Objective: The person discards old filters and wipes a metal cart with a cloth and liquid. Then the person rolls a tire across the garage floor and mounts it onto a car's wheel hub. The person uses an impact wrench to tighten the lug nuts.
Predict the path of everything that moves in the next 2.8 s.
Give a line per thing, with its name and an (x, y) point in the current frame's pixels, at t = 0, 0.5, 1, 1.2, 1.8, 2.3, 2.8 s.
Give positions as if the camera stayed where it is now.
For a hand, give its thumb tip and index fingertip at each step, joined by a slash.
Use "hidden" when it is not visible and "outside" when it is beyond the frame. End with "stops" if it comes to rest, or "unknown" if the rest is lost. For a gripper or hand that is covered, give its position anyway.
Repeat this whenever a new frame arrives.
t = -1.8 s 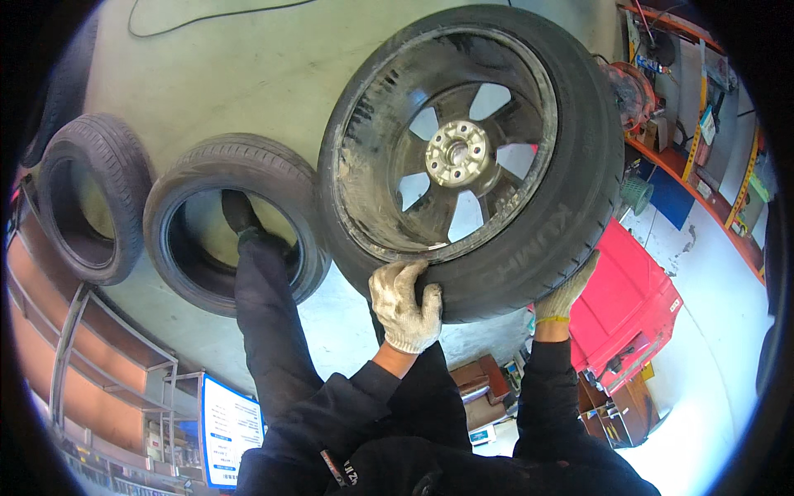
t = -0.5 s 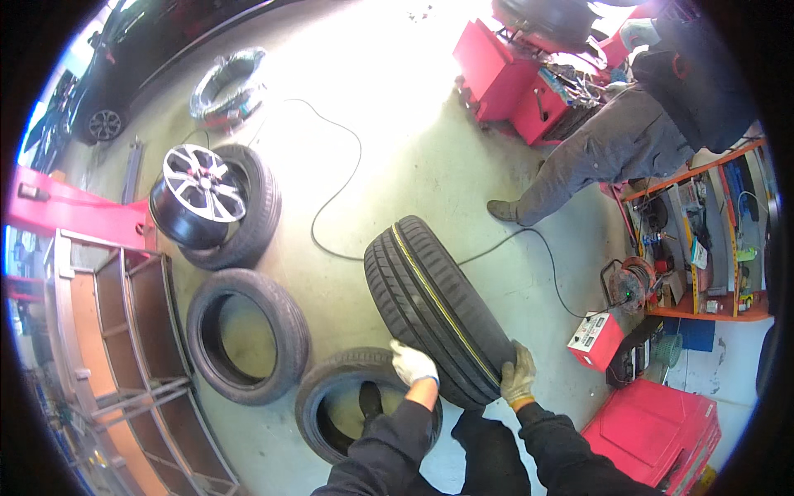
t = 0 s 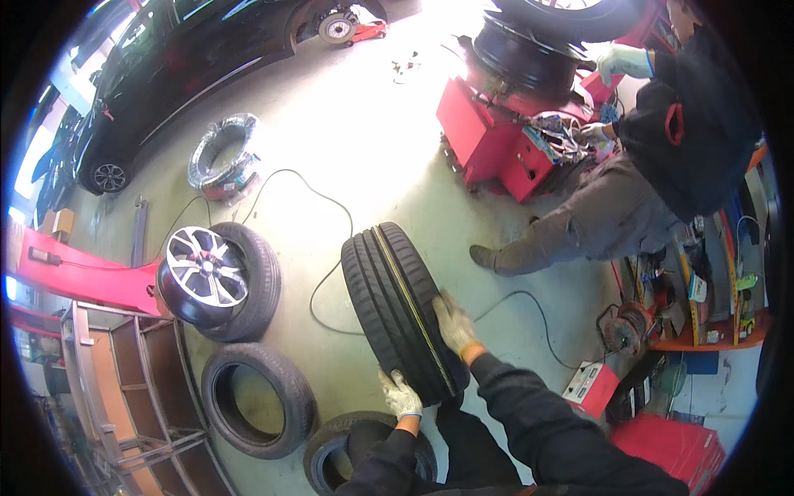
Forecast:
black tire on alloy wheel: (403, 312) (378, 204) (373, 114) (378, 91) (404, 55) (438, 36) (465, 25)
left hand: (390, 368)/(380, 365) (345, 170)/(341, 183) (357, 140)/(342, 148) (363, 95)/(349, 104) (382, 56)/(376, 62) (410, 42)/(406, 46) (434, 31)/(433, 38)
right hand: (438, 303)/(446, 296) (399, 188)/(424, 192) (390, 117)/(414, 123) (396, 94)/(412, 100) (433, 48)/(440, 63) (453, 32)/(466, 44) (465, 18)/(481, 24)

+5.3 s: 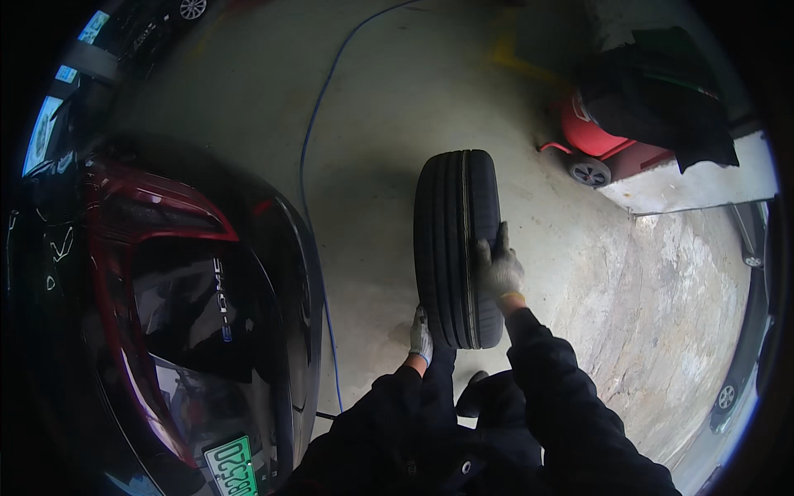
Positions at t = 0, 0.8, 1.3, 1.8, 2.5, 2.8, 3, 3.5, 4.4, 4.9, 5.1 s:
black tire on alloy wheel: (459, 248) (354, 101) (286, 66) (241, 44) (215, 38) (205, 38) (196, 44) (181, 43) (161, 50) (147, 64) (142, 72)
left hand: (420, 310)/(425, 303) (351, 142)/(369, 149) (276, 87)/(285, 90) (229, 57)/(231, 66) (204, 49)/(207, 57) (195, 44)/(194, 53) (183, 49)/(184, 56) (163, 49)/(164, 53) (153, 53)/(154, 58) (143, 61)/(145, 65) (140, 65)/(141, 69)
right hand: (483, 252)/(507, 234) (344, 57)/(356, 55) (281, 27)/(283, 34) (233, 19)/(241, 17) (209, 25)/(215, 21) (195, 27)/(204, 20) (191, 29)/(198, 27) (182, 30)/(185, 23) (154, 43)/(158, 36) (143, 51)/(144, 49) (134, 64)/(135, 63)

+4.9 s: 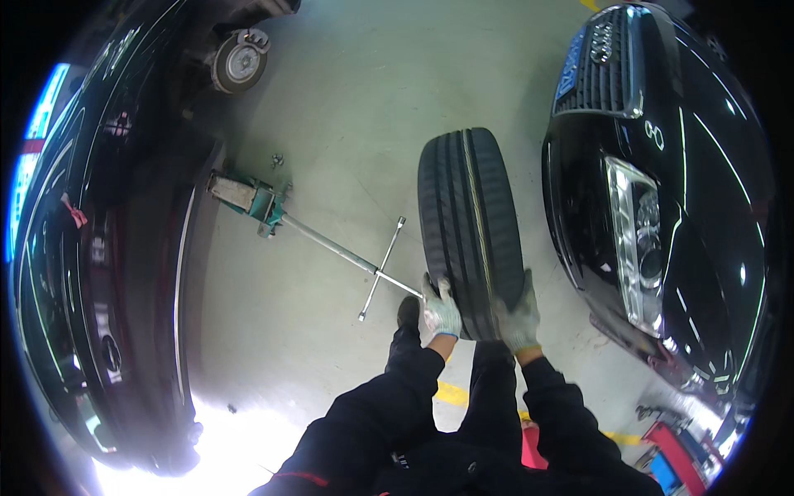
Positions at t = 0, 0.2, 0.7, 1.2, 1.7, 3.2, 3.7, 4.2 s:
black tire on alloy wheel: (470, 231) (449, 199) (440, 122) (423, 56) (372, 49) (322, 93) stops
left hand: (441, 280)/(423, 275) (432, 254)/(412, 253) (411, 93)/(384, 111) (383, 73)/(372, 80) (313, 64)/(313, 76) (404, 185)/(419, 188) (525, 301)/(537, 299) (547, 442)/(559, 449)
right hand: (496, 292)/(529, 265) (470, 206)/(502, 177) (500, 130)/(514, 112) (411, 17)/(419, 1) (337, 11)/(335, 2) (339, 61)/(350, 58) (387, 96)/(386, 81) (429, 400)/(426, 381)

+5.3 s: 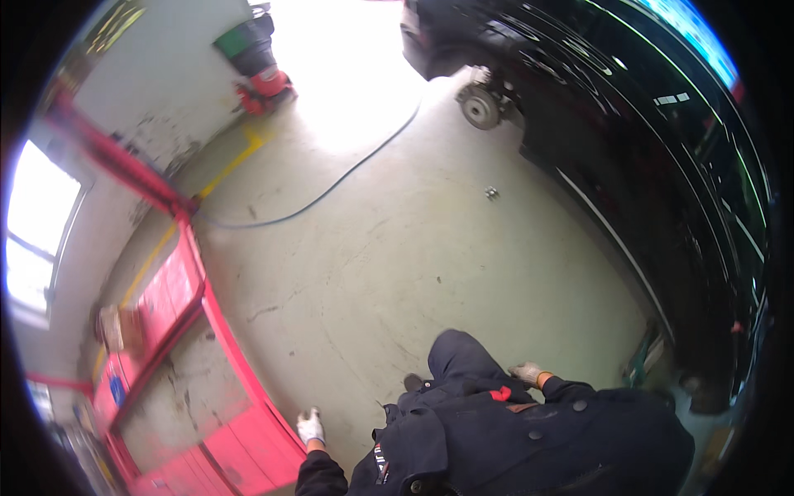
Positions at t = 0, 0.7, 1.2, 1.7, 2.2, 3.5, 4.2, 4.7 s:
left hand: (317, 409)/(305, 413) (306, 243)/(306, 252) (281, 105)/(282, 109) (315, 79)/(316, 82) (322, 30)/(322, 32) outside (454, 1)/(452, 1) (515, 9)/(513, 10)
right hand: (509, 370)/(512, 379) (419, 5)/(419, 11) outside outside outside (441, 14)/(436, 14) (490, 14)/(487, 15) (502, 25)/(498, 24)

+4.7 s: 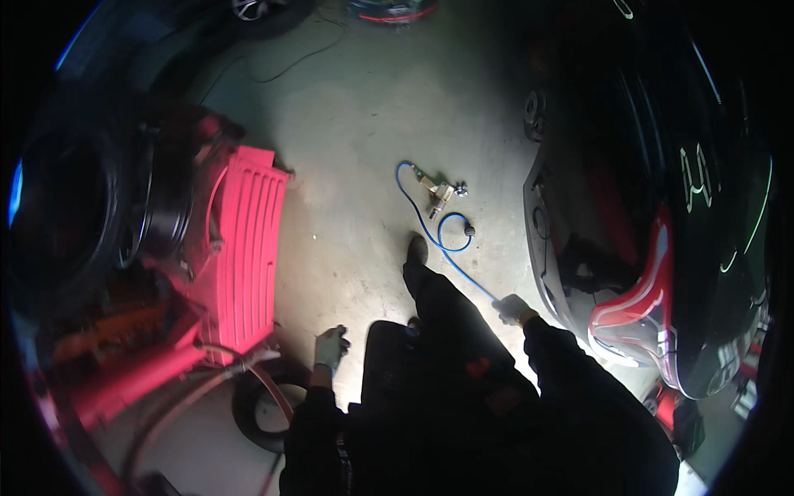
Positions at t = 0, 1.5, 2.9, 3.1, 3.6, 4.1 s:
pneumatic impact wrench: (438, 195) (439, 170) (366, 248) (355, 235) (391, 243) (453, 370)
blue air hose: (447, 248) (443, 230) (466, 289) (508, 282) (534, 305) (513, 366)
left hand: (341, 328)/(346, 334) (350, 292)/(347, 299) (363, 240)/(375, 244) (347, 248)/(351, 260) (345, 279)/(346, 276) (414, 385)/(414, 372)
right hand: (491, 304)/(500, 314) (415, 242)/(416, 254) (478, 329)/(484, 338) (498, 318)/(501, 327) (442, 262)/(437, 245) (447, 400)/(438, 395)

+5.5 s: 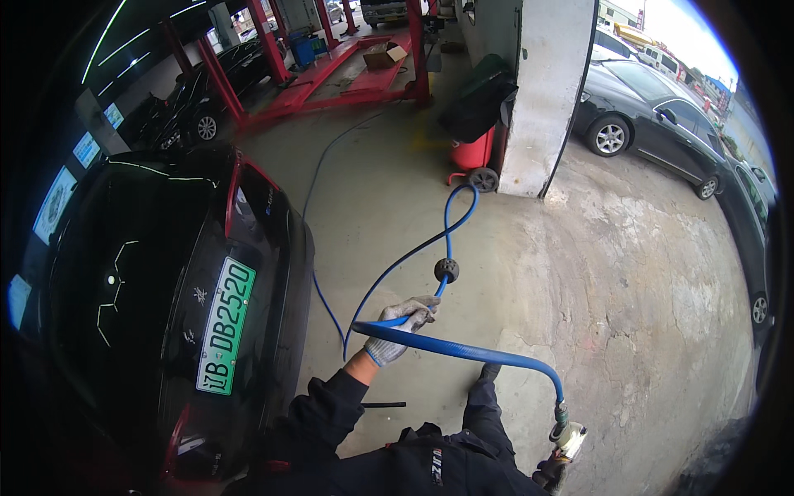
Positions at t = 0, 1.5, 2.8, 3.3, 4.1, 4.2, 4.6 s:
pneumatic impact wrench: (567, 441) (381, 104) (257, 102) (230, 125) (224, 145) (219, 147) (193, 159)
blue air hose: (416, 291) (339, 204) (250, 109) (232, 110) (217, 135) (212, 136) (191, 134)
left hand: (416, 315)/(425, 320) (356, 199)/(356, 202) (262, 99)/(261, 102) (236, 121)/(235, 122) (228, 141)/(228, 140) (223, 142)/(223, 142) (198, 154)/(198, 154)
right hand: (572, 423)/(571, 423) (389, 98)/(392, 101) (260, 93)/(261, 97) (265, 102)/(267, 102) (225, 117)/(227, 117) (222, 117)/(224, 117) (210, 126)/(211, 125)

